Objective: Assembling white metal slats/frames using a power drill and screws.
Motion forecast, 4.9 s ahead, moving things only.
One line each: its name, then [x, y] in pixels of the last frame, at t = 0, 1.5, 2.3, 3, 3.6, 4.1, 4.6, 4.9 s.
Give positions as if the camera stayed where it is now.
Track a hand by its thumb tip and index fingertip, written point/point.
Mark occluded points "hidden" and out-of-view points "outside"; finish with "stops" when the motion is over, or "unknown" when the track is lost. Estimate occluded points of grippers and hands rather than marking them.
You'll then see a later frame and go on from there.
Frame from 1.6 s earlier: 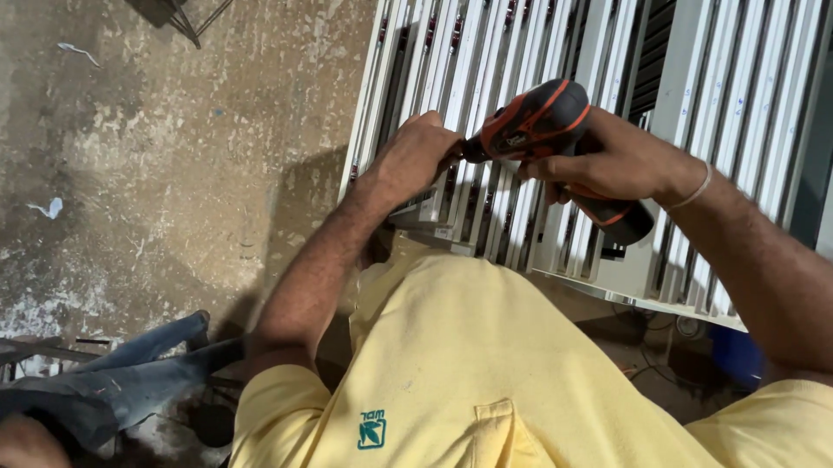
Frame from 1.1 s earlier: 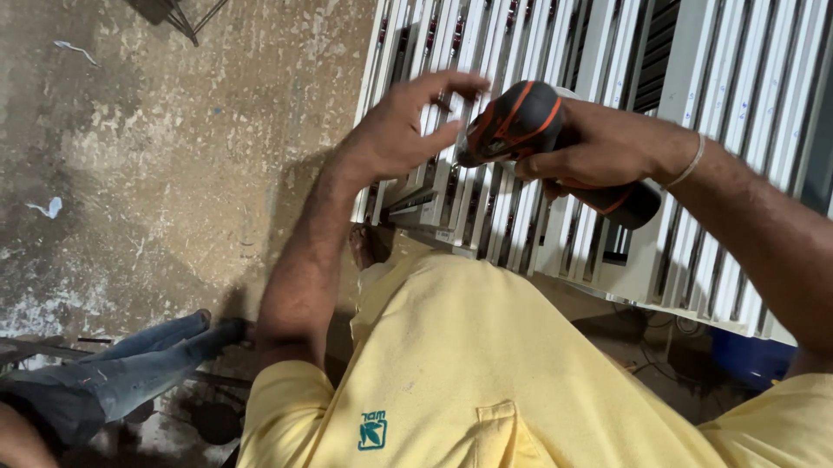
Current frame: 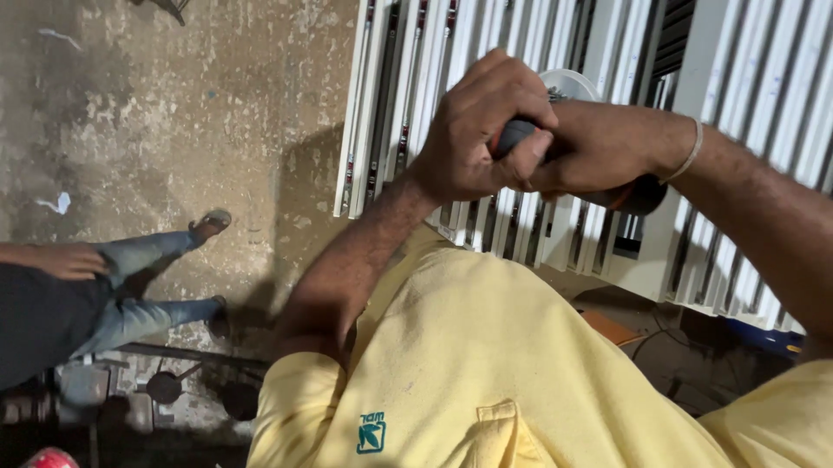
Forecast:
orange and black cordless drill: [519, 138] [808, 81] [778, 97] [761, 114] [579, 177] [574, 178] [535, 204] [530, 203]
small silver screw: hidden hidden [572, 42] [551, 93] [477, 187] hidden hidden hidden
left hand: [538, 144]/[538, 129] [586, 114]/[599, 90] [554, 43]/[560, 39] [542, 100]/[538, 95] [457, 190]/[470, 182] [451, 181]/[468, 172] [579, 238]/[572, 192] [577, 206]/[566, 191]
right hand: [526, 191]/[521, 173] [776, 117]/[759, 77] [755, 137]/[723, 103] [733, 160]/[712, 125] [581, 230]/[553, 178] [570, 230]/[543, 176] [547, 238]/[549, 228] [547, 236]/[548, 232]

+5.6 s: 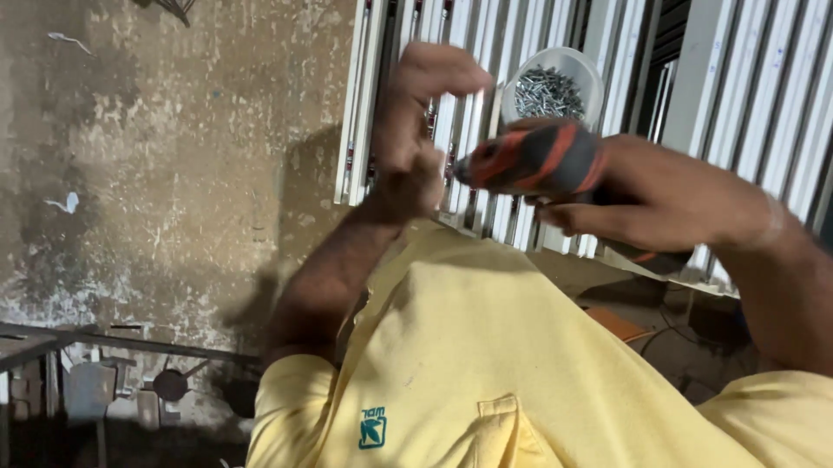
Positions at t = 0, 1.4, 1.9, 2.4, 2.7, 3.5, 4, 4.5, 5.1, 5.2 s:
orange and black cordless drill: [544, 162] [785, 130] [775, 140] [686, 153] [604, 137] [559, 125] [543, 148] [547, 148] outside outside
small silver screw: hidden hidden [555, 76] [533, 138] hidden hidden hidden hidden hidden hidden
left hand: [459, 161]/[491, 102] [550, 73]/[554, 58] [537, 83]/[552, 75] [527, 148]/[540, 139] [496, 155]/[499, 149] [557, 170]/[583, 79] [560, 170]/[559, 109] [541, 168]/[554, 111] [552, 114]/[560, 96] [555, 111]/[566, 93]
right hand: [568, 216]/[528, 165] [748, 174]/[734, 125] [733, 192]/[714, 132] [691, 199]/[671, 118] [604, 189]/[578, 138] [557, 184]/[552, 155] [550, 202]/[542, 168] [559, 205]/[544, 161] outside outside

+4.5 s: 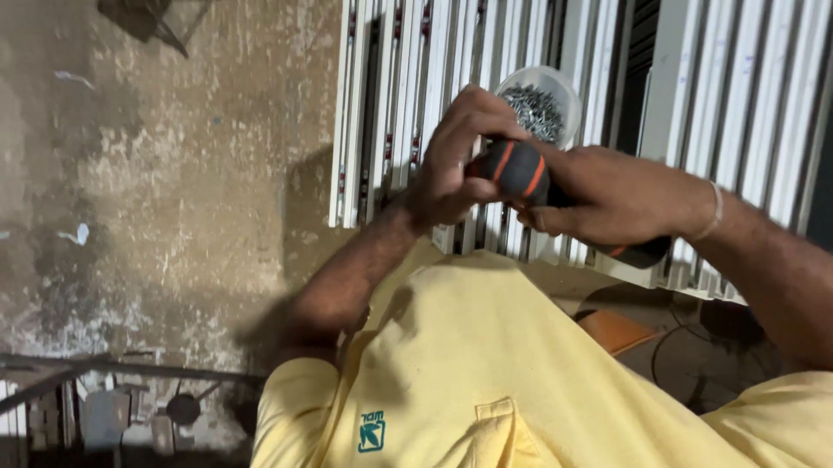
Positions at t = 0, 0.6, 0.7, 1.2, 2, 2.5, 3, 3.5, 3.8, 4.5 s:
orange and black cordless drill: [515, 170] outside outside [775, 182] [677, 184] [678, 183] [686, 207] [579, 213] [567, 207] [542, 232]
small silver screw: hidden hidden hidden hidden [504, 93] [502, 103] [509, 133] [474, 215] [474, 212] hidden
left hand: [509, 191]/[518, 136] [527, 131]/[534, 113] [530, 128]/[539, 111] [545, 124]/[555, 100] [490, 81]/[483, 73] [485, 96]/[478, 90] [483, 118]/[478, 108] [475, 221]/[481, 207] [472, 214]/[479, 199] [561, 257]/[558, 218]
right hand: [532, 223]/[517, 181] [820, 215]/[804, 155] [796, 234]/[786, 174] [735, 227]/[740, 168] [639, 230]/[644, 177] [642, 229]/[646, 169] [657, 242]/[684, 147] [589, 262]/[552, 192] [581, 253]/[545, 183] [548, 270]/[539, 250]

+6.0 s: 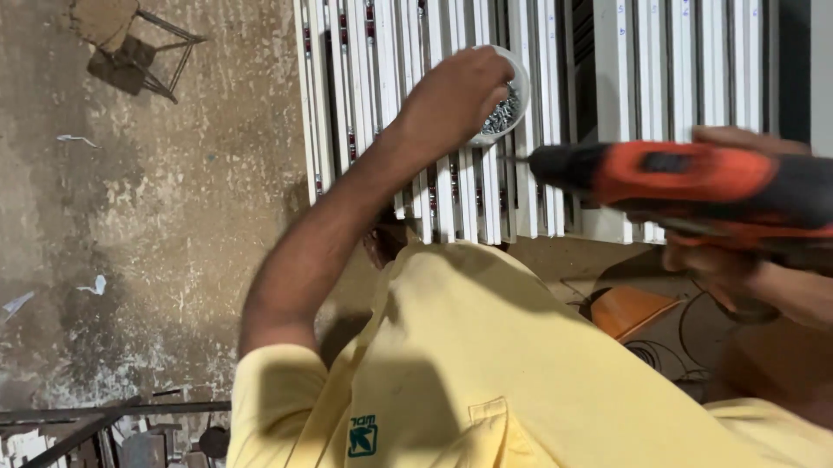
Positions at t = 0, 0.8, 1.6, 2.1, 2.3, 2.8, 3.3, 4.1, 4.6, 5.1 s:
orange and black cordless drill: [703, 192] [751, 187] [658, 194] [653, 186] [647, 189] [572, 191] [577, 172] [600, 181] [559, 181] [538, 172]
small silver screw: hidden hidden [486, 147] [477, 138] [481, 145] [467, 183] [467, 167] [479, 163] [458, 174] [456, 169]
left hand: [505, 88]/[503, 72] [497, 97]/[507, 68] [466, 136]/[469, 119] [457, 137]/[466, 132] [458, 139]/[468, 138] [461, 196]/[471, 183] [464, 220]/[457, 195] [452, 213]/[440, 177] [448, 186]/[450, 164] [449, 188]/[449, 168]
right hand: [702, 222]/[673, 190] [720, 223]/[724, 181] [634, 232]/[628, 175] [624, 228]/[623, 172] [626, 229]/[627, 164] [579, 237]/[549, 166] [579, 221]/[550, 161] [606, 224]/[582, 157] [561, 224]/[535, 166] [542, 213]/[515, 159]

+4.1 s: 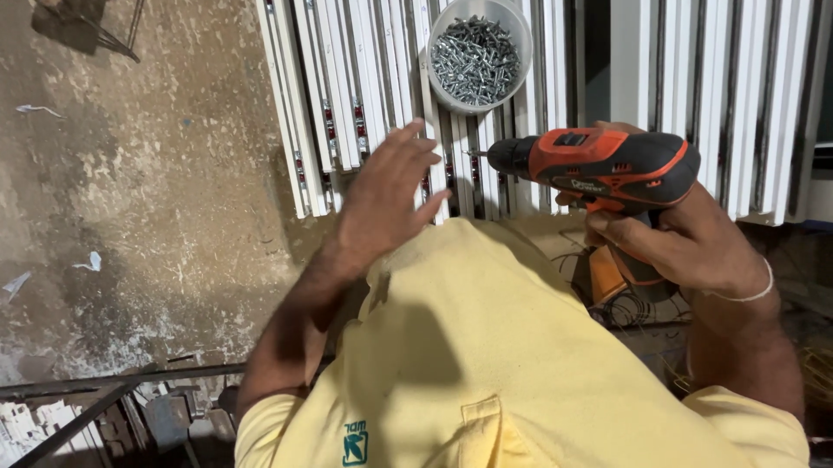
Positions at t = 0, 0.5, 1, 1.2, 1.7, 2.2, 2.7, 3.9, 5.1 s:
orange and black cordless drill: [612, 172] [563, 172] [538, 162] [531, 166] [511, 185] [500, 185] [511, 178] [742, 211] [676, 229]
small silver screw: [470, 153] [446, 167] [443, 161] [443, 168] hidden hidden hidden hidden hidden
left hand: [445, 200]/[429, 159] [439, 169]/[440, 144] [440, 171]/[439, 149] [442, 159]/[441, 140] [538, 190]/[540, 145] [532, 172]/[529, 164] [522, 167]/[526, 160] [488, 75]/[491, 47] [500, 190]/[500, 183]
right hand: [618, 221]/[591, 144] [565, 223]/[534, 155] [544, 212]/[511, 146] [537, 219]/[515, 168] [522, 218]/[512, 202] [507, 214]/[508, 195] [509, 207]/[508, 186] [706, 254]/[716, 181] [667, 278]/[669, 188]

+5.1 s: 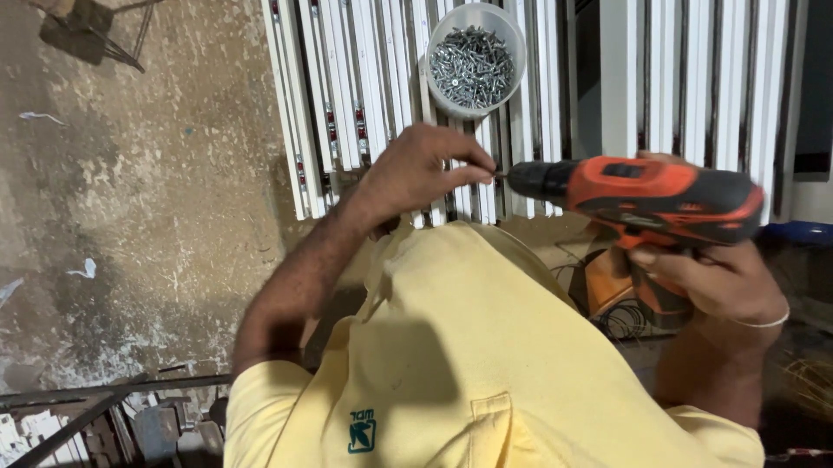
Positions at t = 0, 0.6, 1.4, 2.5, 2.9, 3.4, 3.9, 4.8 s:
orange and black cordless drill: [653, 204] [534, 201] [495, 249] [545, 224] [685, 236] [672, 219] [665, 234] [623, 233]
small silver screw: [496, 174] [440, 193] hidden hidden hidden hidden hidden hidden
small silver screw: hidden hidden hidden hidden hidden hidden [474, 126] [478, 162]
left hand: [488, 177]/[489, 172] [443, 181]/[448, 165] [518, 261]/[510, 225] [502, 135]/[510, 103] [474, 89]/[474, 65] [474, 63]/[480, 40] [461, 131]/[478, 120] [457, 181]/[454, 182]
right hand: [648, 253]/[645, 165] [533, 248]/[507, 197] [509, 279]/[508, 256] [557, 275]/[525, 208] [660, 281]/[667, 223] [646, 261]/[650, 197] [626, 268]/[667, 185] [606, 270]/[617, 184]

